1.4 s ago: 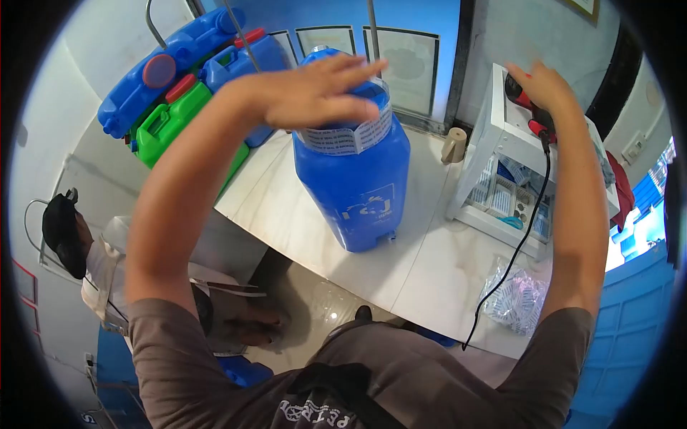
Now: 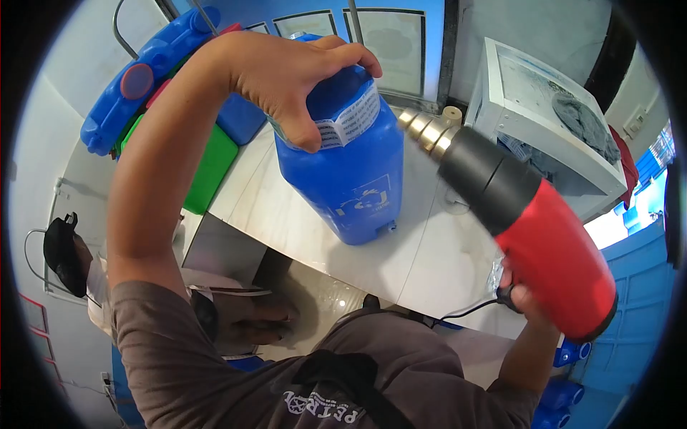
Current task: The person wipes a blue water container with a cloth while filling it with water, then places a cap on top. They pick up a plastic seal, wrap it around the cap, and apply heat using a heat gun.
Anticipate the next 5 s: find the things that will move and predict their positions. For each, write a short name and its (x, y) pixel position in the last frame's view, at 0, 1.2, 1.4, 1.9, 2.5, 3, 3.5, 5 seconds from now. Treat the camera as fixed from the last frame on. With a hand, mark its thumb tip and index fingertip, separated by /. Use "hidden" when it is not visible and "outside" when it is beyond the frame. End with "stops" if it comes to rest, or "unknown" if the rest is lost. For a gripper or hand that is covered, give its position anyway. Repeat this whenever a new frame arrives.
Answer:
red and black heat gun: (523, 225) (509, 216) (491, 236) (516, 213) (512, 205) (476, 241) (517, 188) (584, 108)
left hand: (304, 136)/(367, 69) (341, 47)/(339, 36) (329, 37)/(330, 32) (326, 40)/(324, 34) (319, 39)/(318, 35) (293, 44)/(293, 43) (309, 34)/(307, 31) (278, 96)/(251, 24)
right hand: (523, 273)/(521, 249) (500, 281)/(492, 264) (504, 286)/(502, 266) (504, 269)/(501, 255) (507, 265)/(508, 245) (488, 277)/(495, 256) (502, 253)/(499, 217) (602, 147)/(572, 129)

